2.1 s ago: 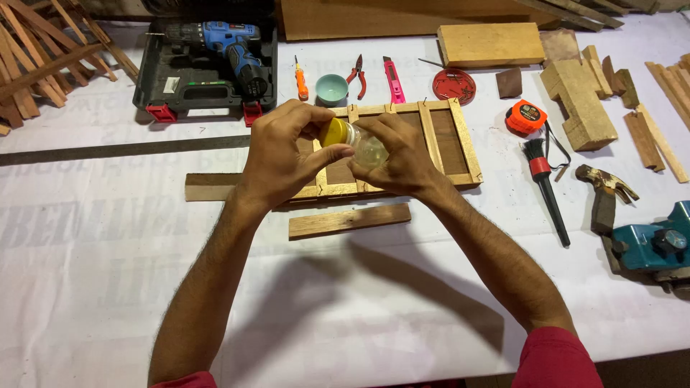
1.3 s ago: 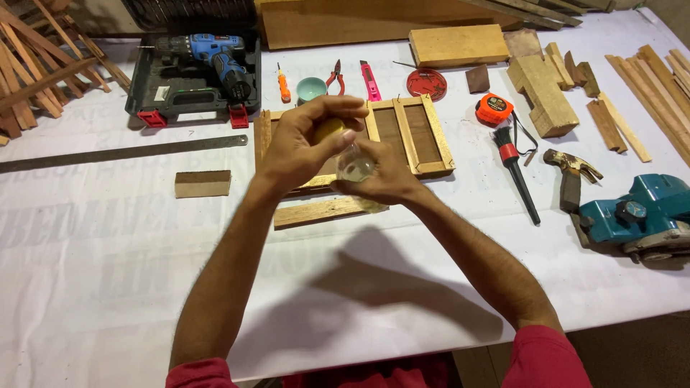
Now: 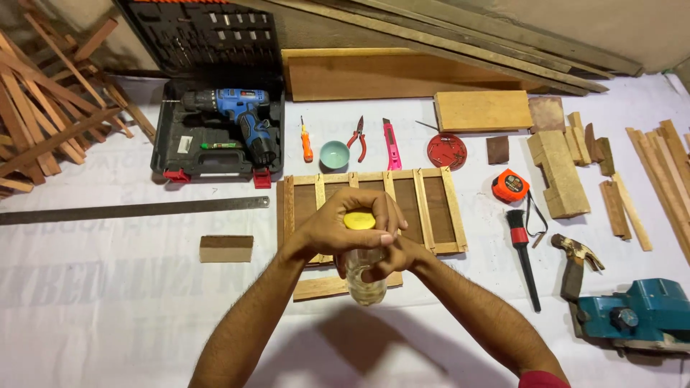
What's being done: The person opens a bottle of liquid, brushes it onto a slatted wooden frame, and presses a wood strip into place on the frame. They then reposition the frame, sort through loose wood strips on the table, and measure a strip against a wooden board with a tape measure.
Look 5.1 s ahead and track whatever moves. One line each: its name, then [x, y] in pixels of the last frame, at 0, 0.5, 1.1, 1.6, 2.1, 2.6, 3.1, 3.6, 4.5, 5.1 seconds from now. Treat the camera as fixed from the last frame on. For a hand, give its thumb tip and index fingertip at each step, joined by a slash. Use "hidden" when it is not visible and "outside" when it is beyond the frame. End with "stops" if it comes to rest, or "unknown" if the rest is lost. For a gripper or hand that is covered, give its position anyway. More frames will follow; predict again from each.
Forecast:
clear bottle with yellow cap: [364, 264] [348, 159] [341, 90] [337, 106] [320, 106] stops
black brush with red collar: [524, 257] [524, 257] [524, 257] [524, 257] [524, 257] [524, 257] [510, 260] [509, 254] [408, 167] [361, 154]
left hand: [388, 241]/[375, 233] [368, 154]/[359, 127] [327, 104]/[326, 82] [325, 118]/[317, 100] [345, 114]/[338, 101] [480, 187]/[476, 174] [524, 253]/[538, 234] [537, 239]/[556, 213] [342, 203]/[326, 207] [315, 162]/[306, 142]
right hand: [367, 280]/[344, 256] [342, 173]/[334, 141] [323, 87]/[325, 69] [322, 104]/[331, 81] [382, 117]/[390, 101] [536, 192]/[543, 180] [554, 258]/[564, 256] [559, 244]/[546, 237] [411, 151]/[397, 154] [343, 131]/[342, 131]

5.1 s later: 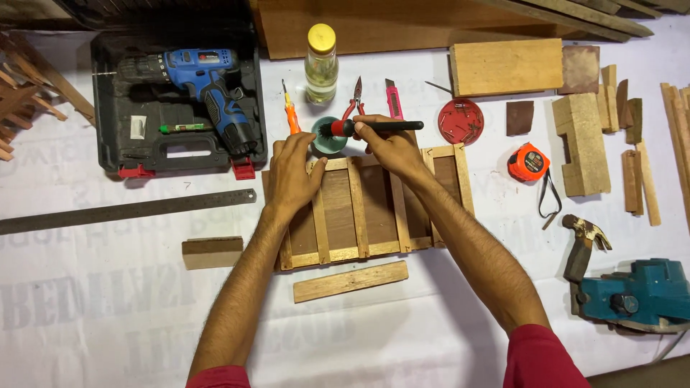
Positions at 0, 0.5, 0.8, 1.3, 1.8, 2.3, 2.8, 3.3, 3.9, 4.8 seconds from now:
black brush with red collar: [371, 127] [376, 126] [387, 122] [467, 153] [520, 217] [481, 208] [472, 154] [483, 179] [482, 194] [489, 181]
left hand: [324, 161]/[312, 136] [311, 157]/[304, 141] [315, 163]/[309, 148] [357, 207]/[343, 212] [403, 275]/[391, 274] [410, 255]/[426, 239] [405, 201]/[418, 184] [401, 225]/[418, 204] [411, 247]/[423, 223] [408, 224]/[422, 201]
right hand: [358, 125]/[355, 120] [366, 122]/[361, 117] [395, 114]/[382, 122] [493, 147]/[479, 165] [541, 227]/[526, 234] [472, 227]/[468, 226] [459, 169]/[453, 167] [478, 188]/[468, 192] [471, 209]/[463, 208] [478, 190]/[467, 195]

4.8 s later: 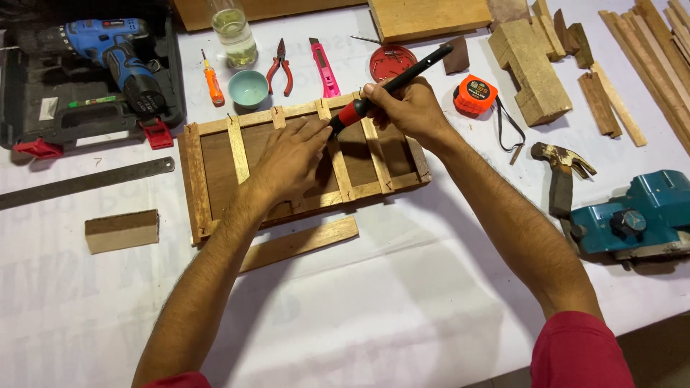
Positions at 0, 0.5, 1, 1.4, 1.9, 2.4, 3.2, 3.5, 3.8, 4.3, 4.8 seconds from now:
black brush with red collar: [388, 88] [380, 103] [377, 92] [427, 150] [472, 145] [461, 115] [434, 112] stops
flat wood strip: [291, 246] [291, 246] [291, 246] [291, 246] [291, 246] [291, 246] [291, 246] [291, 246] [247, 244] [268, 252] [270, 261]
left hand: [317, 157]/[327, 129] [322, 176]/[326, 146] [311, 133]/[310, 109] [412, 145]/[412, 111] [474, 176]/[470, 114] [455, 162]/[451, 115] [289, 234]/[266, 193] [220, 271]/[194, 252] [217, 279]/[202, 260] [193, 256]/[200, 269] [175, 253]/[189, 268]
right hand: [368, 88]/[366, 105] [361, 103]/[361, 118] [357, 88]/[353, 94] [446, 170]/[416, 143] [479, 153]/[488, 124] [459, 120]/[470, 113] [304, 184]/[304, 164] [262, 244]/[257, 233] [277, 260]/[263, 241] [291, 252]/[287, 258] [288, 269]/[291, 274]

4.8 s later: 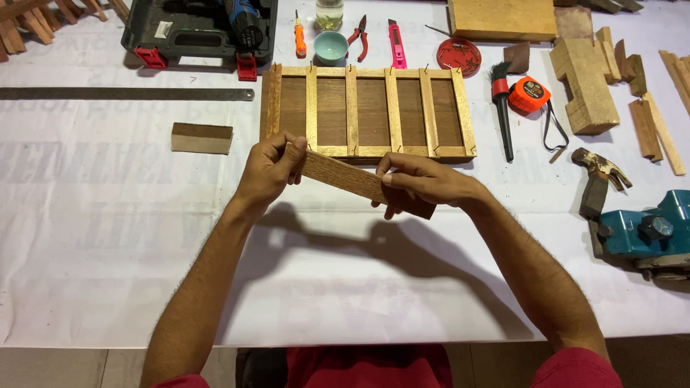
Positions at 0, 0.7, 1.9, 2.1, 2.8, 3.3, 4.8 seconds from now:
flat wood strip: [356, 181] [377, 125] [319, 112] [319, 111] [330, 106] [404, 111] [373, 100]
left hand: [303, 141]/[303, 161] [334, 133]/[329, 108] [277, 122]/[266, 100] [277, 119]/[268, 98] [286, 113]/[277, 91] [361, 117]/[351, 100] [328, 109]/[319, 90]
right hand: [384, 176]/[381, 185] [414, 139]/[421, 112] [361, 118]/[360, 101] [361, 119]/[361, 102] [371, 117]/[371, 100] [450, 117]/[453, 93] [430, 107]/[433, 91]

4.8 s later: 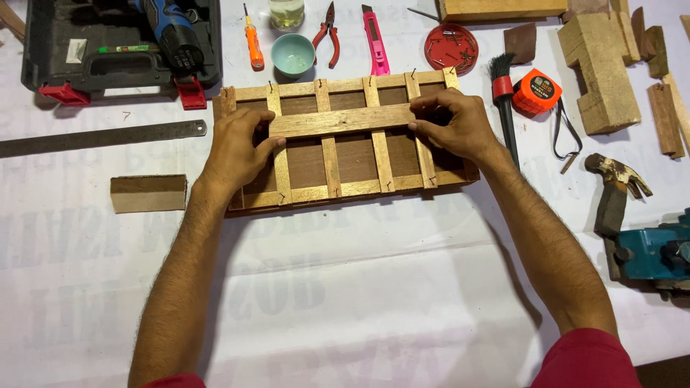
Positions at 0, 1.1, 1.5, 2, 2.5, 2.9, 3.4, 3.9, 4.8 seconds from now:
flat wood strip: [342, 121] [266, 230] [194, 198] [99, 113] outside hidden outside outside outside
left hand: [285, 142]/[271, 117] [194, 233]/[179, 201] [120, 196]/[108, 158] [30, 126]/outside outside outside/[18, 62] outside outside outside
right hand: [411, 127]/[415, 106] [354, 214]/[350, 188] [297, 200]/[299, 167] [247, 156]/[244, 108] [170, 162]/[172, 77] [177, 164]/[163, 104] [47, 244]/[66, 203] outside outside

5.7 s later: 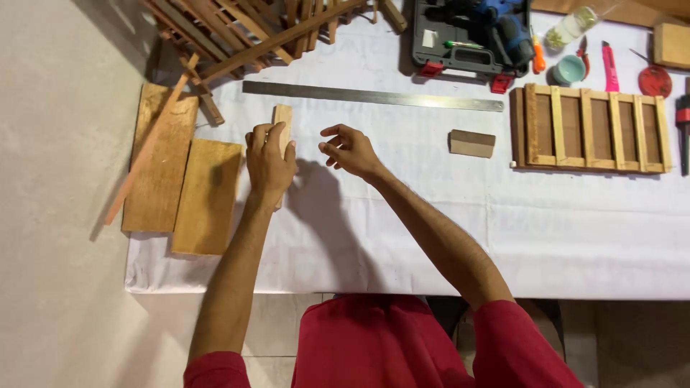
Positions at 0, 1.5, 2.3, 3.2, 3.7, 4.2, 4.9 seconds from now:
slatted wooden frame: [596, 129] [596, 129] [596, 129] [610, 118] [602, 120] [616, 117] [645, 72]
left hand: [293, 144]/[283, 124] [662, 123]/[662, 112] [627, 125]/[617, 111] [626, 121]/[608, 114] [573, 116]/[561, 104] [583, 109]/[572, 103] [609, 71]/[599, 66]
right hand: [321, 145]/[323, 136] outside outside outside [679, 134]/[686, 128] outside outside

